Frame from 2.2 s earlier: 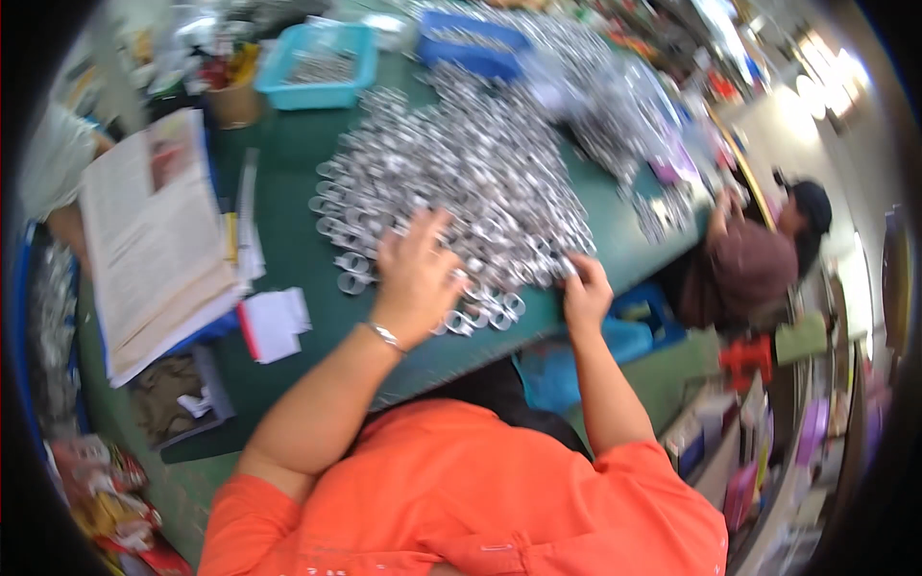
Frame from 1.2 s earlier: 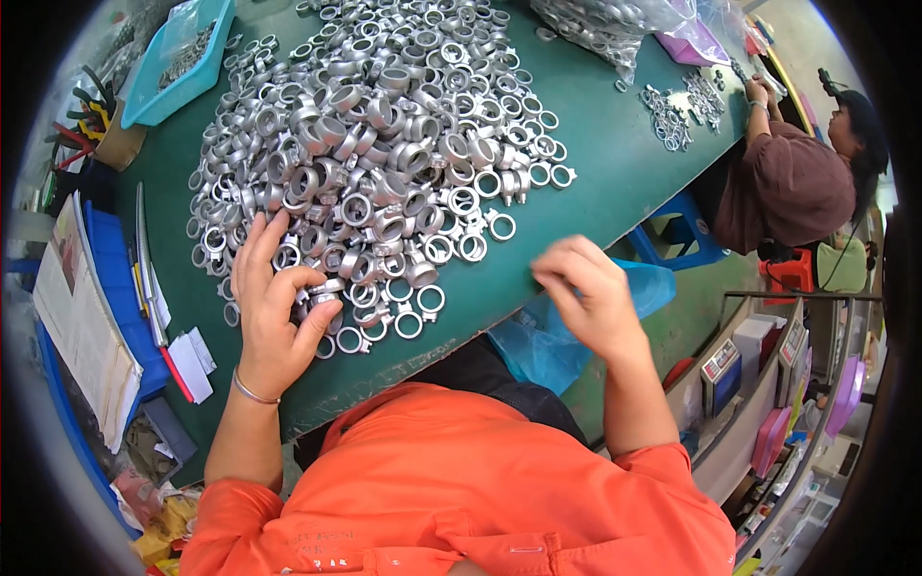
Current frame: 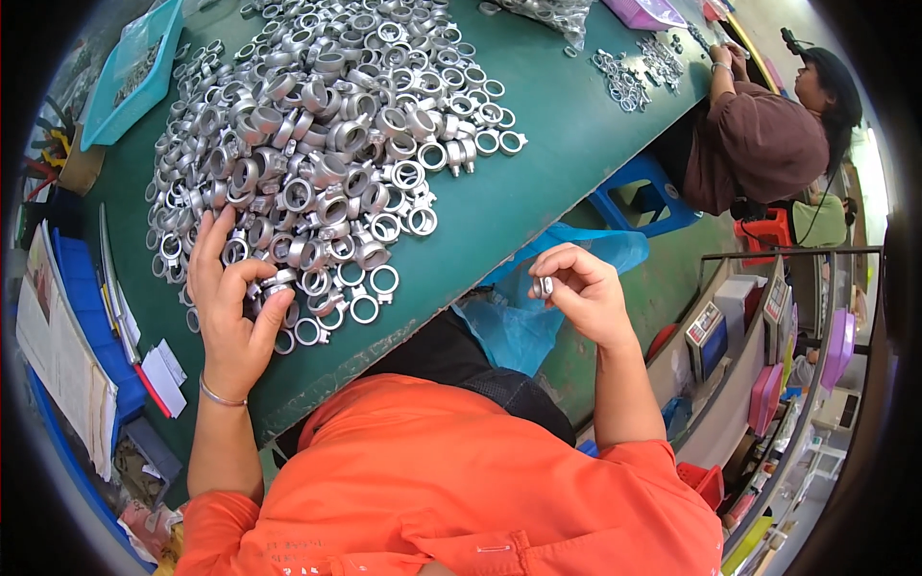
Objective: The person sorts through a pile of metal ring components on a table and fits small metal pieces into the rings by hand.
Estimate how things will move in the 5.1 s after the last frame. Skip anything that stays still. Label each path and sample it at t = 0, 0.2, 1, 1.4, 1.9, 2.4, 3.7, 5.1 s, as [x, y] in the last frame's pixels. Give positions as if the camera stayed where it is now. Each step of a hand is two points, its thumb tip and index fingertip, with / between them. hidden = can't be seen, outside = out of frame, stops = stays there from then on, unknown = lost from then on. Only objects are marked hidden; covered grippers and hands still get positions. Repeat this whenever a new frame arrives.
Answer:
silver metal ring: [422, 220] [422, 220] [461, 243] [547, 292] hidden hidden hidden hidden
handful of silver metal rings: hidden hidden hidden hidden [468, 160] [465, 202] [411, 305] [440, 297]
handful of silver metal rings: [278, 281] [281, 281] [283, 284] [283, 286] [283, 289] [282, 287] [308, 357] hidden
right hand: [547, 282]/[540, 275] [551, 270]/[543, 263] [471, 263]/[478, 226] [556, 293]/[537, 296] [459, 167]/[469, 151] [470, 193]/[462, 174] [419, 312]/[407, 274] [451, 289]/[422, 273]

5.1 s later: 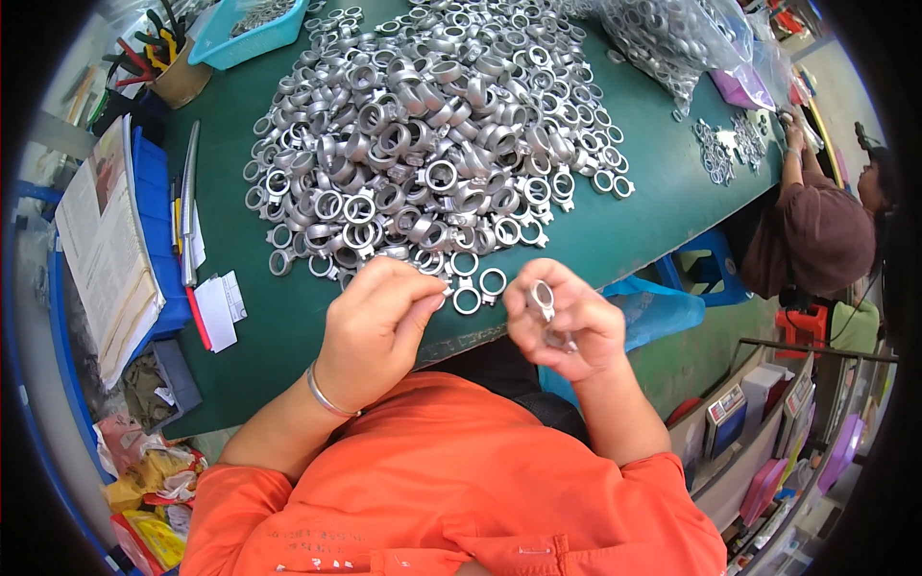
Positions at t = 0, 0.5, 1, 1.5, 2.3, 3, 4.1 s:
handful of silver metal rings: [543, 304] [502, 297] [522, 310] [534, 307] [491, 298] [531, 351] hidden
handful of silver metal rings: hidden hidden hidden [462, 323] [440, 310] hidden hidden
left hand: [434, 295]/[436, 287] [464, 307]/[462, 285] [463, 307]/[475, 300] [465, 316]/[477, 307] [435, 307]/[436, 301] [520, 367]/[542, 337] [396, 336]/[394, 324]
right hand: [556, 299]/[532, 278] [513, 289]/[510, 278] [518, 308]/[502, 298] [533, 310]/[512, 295] [488, 314]/[501, 306] [544, 296]/[502, 296] [450, 331]/[461, 316]

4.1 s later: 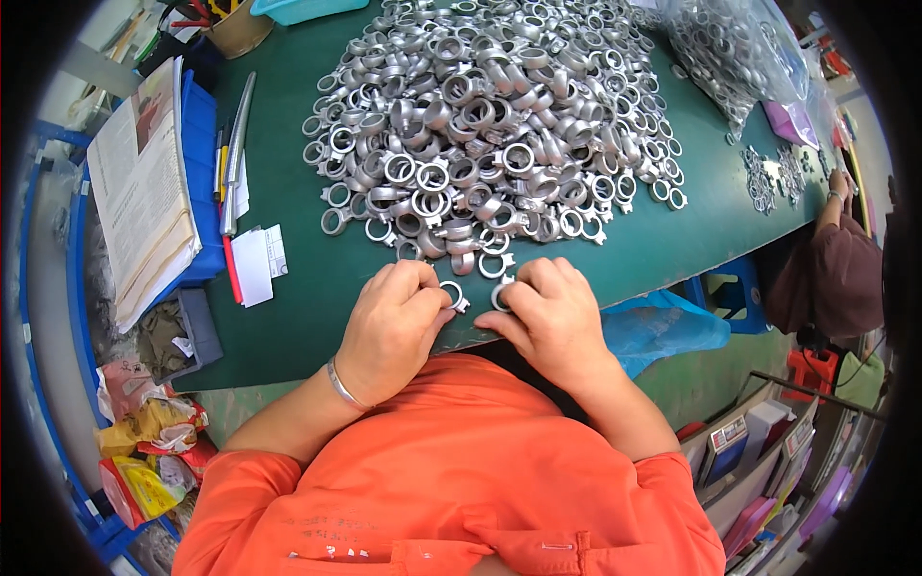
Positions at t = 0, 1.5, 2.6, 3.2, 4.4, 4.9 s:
handful of silver metal rings: [504, 295] [547, 302] [553, 305] [510, 276] [526, 289] [488, 283]
handful of silver metal rings: [451, 297] [409, 289] [415, 330] [475, 290] [454, 300] [419, 300]
left hand: [441, 313]/[442, 300] [433, 304]/[431, 282] [407, 338]/[439, 307] [463, 313]/[465, 301] [478, 313]/[469, 266] [461, 300]/[444, 270]
right hand: [495, 315]/[509, 301] [528, 309]/[520, 300] [567, 304]/[546, 277] [515, 292]/[526, 282] [517, 294]/[515, 273] [490, 296]/[474, 262]

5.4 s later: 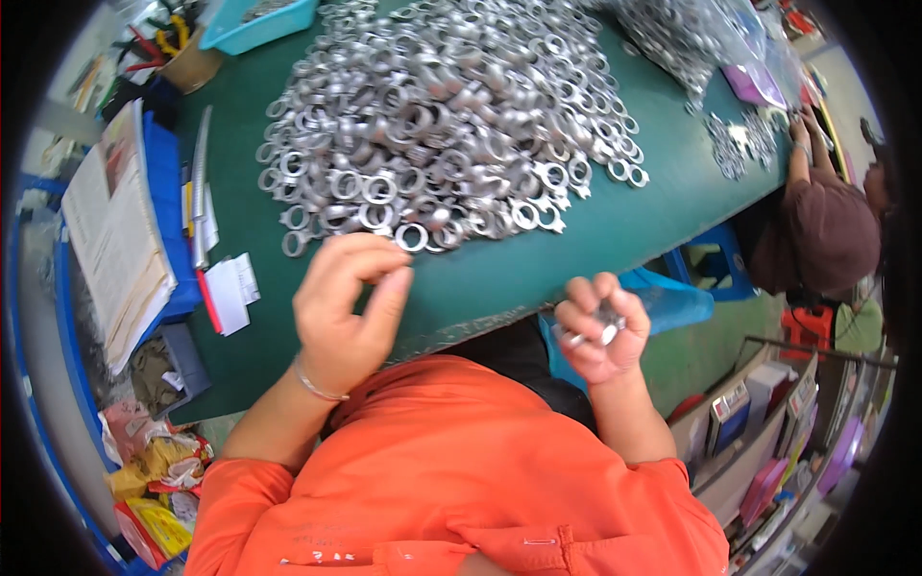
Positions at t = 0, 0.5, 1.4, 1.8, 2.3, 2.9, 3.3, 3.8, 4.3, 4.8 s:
handful of silver metal rings: hidden [393, 290] [431, 301] [431, 305] [423, 333] [435, 300] [444, 275] [456, 241] [451, 249] [428, 259]
handful of silver metal rings: hidden hidden hidden [472, 276] [495, 307] [509, 207] [501, 226] [521, 252] [553, 225] [525, 212]
left hand: [398, 268]/[398, 259] [382, 292]/[382, 288] [427, 323]/[421, 313] [426, 323]/[424, 295] [431, 336]/[425, 315] [442, 228]/[446, 218] [457, 209]/[454, 197] [448, 244]/[448, 230] [439, 244]/[454, 218] [424, 238]/[445, 216]
right hand: [623, 291]/[611, 290] [645, 292]/[652, 286] [461, 280]/[479, 259] [474, 281]/[474, 265] [478, 307]/[464, 289] [480, 207]/[497, 182] [484, 232]/[498, 219] [521, 232]/[504, 216] [505, 200]/[514, 193] [493, 217]/[511, 204]

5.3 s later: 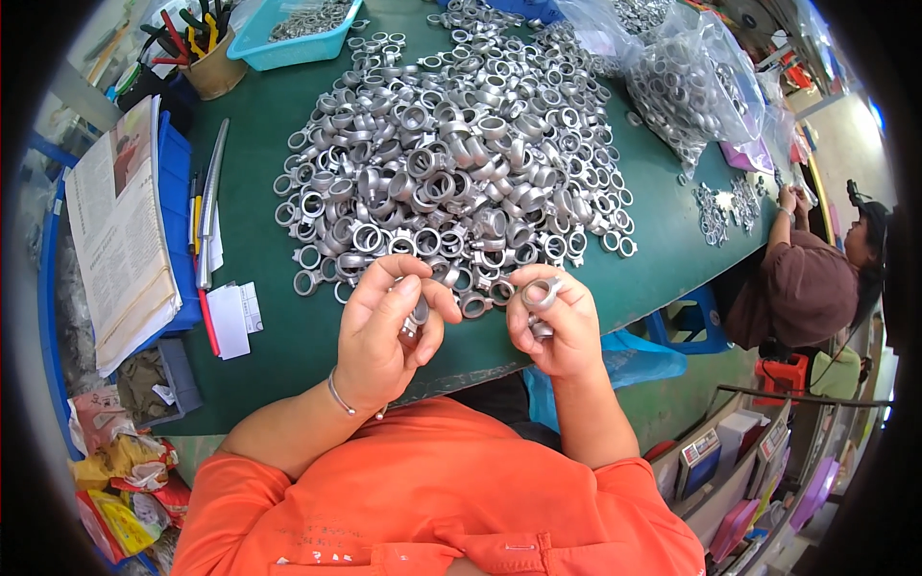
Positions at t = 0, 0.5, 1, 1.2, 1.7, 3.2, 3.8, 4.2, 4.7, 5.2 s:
handful of silver metal rings: [413, 314] [407, 311] [384, 316] hidden hidden hidden hidden hidden hidden hidden
handful of silver metal rings: [539, 302] [512, 249] [497, 311] [478, 374] [572, 366] hidden hidden hidden hidden hidden
handful of silver metal rings: hidden hidden hidden hidden hidden [494, 326] [500, 310] [504, 297] [460, 279] [466, 319]
handful of silver metal rings: hidden hidden hidden hidden hidden [551, 328] [520, 306] [578, 339] [514, 294] [511, 329]
left hand: [401, 277]/[425, 267] [404, 277]/[419, 267] [410, 305]/[423, 298] [499, 399]/[512, 366] [459, 344]/[474, 331] [480, 336]/[481, 320] [477, 292]/[487, 288] [509, 311]/[510, 307] [451, 270]/[456, 280] [463, 320]/[459, 301]
right hand: [537, 294]/[515, 278] [511, 250]/[515, 238] [490, 328]/[465, 306] [488, 326]/[461, 339] [610, 353]/[597, 352] [543, 331]/[535, 307] [514, 324]/[526, 311] [580, 327]/[562, 316] [502, 304]/[515, 295] [508, 350]/[516, 335]

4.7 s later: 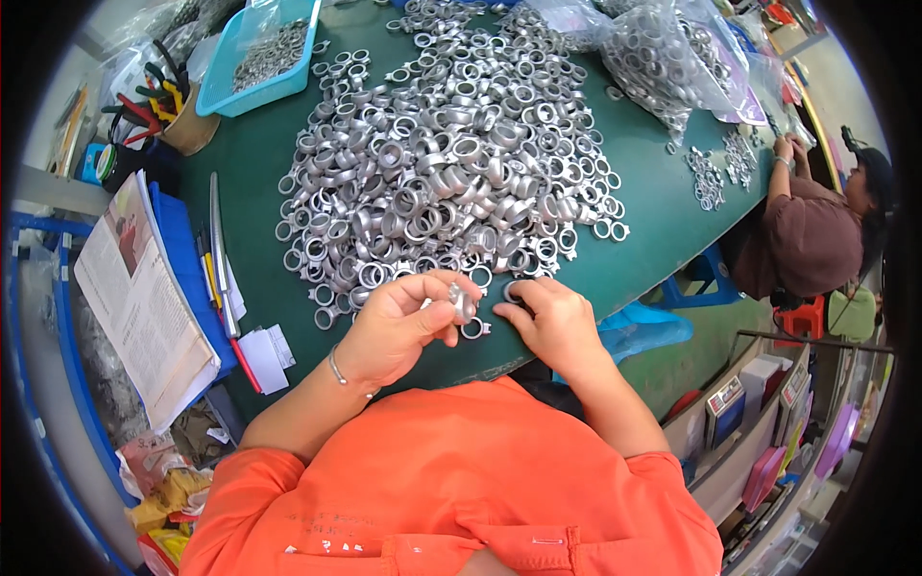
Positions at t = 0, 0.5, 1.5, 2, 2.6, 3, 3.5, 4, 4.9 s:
handful of silver metal rings: [458, 302] [473, 326] [422, 326] [409, 306] hidden hidden hidden hidden hidden
handful of silver metal rings: [514, 294] [513, 331] [482, 306] [490, 329] [639, 338] hidden hidden hidden hidden
silver metal ring: hidden hidden hidden hidden hidden hidden hidden [507, 311] [446, 301]
silver metal ring: hidden hidden hidden hidden hidden hidden hidden [543, 303] [573, 293]
left hand: [449, 298]/[455, 303] [470, 327]/[463, 312] [430, 319]/[436, 308] [422, 314]/[429, 284] [446, 289]/[446, 287] [470, 304]/[472, 301] [499, 291]/[519, 280] [494, 325]/[499, 314] [462, 304]/[468, 274]
right hand: [504, 305]/[516, 294] [514, 349]/[518, 336] [487, 298]/[487, 287] [483, 328]/[456, 318] [653, 324]/[653, 318] [613, 315]/[608, 310] [581, 338]/[585, 339] [533, 319]/[551, 314] [562, 297]/[561, 271]

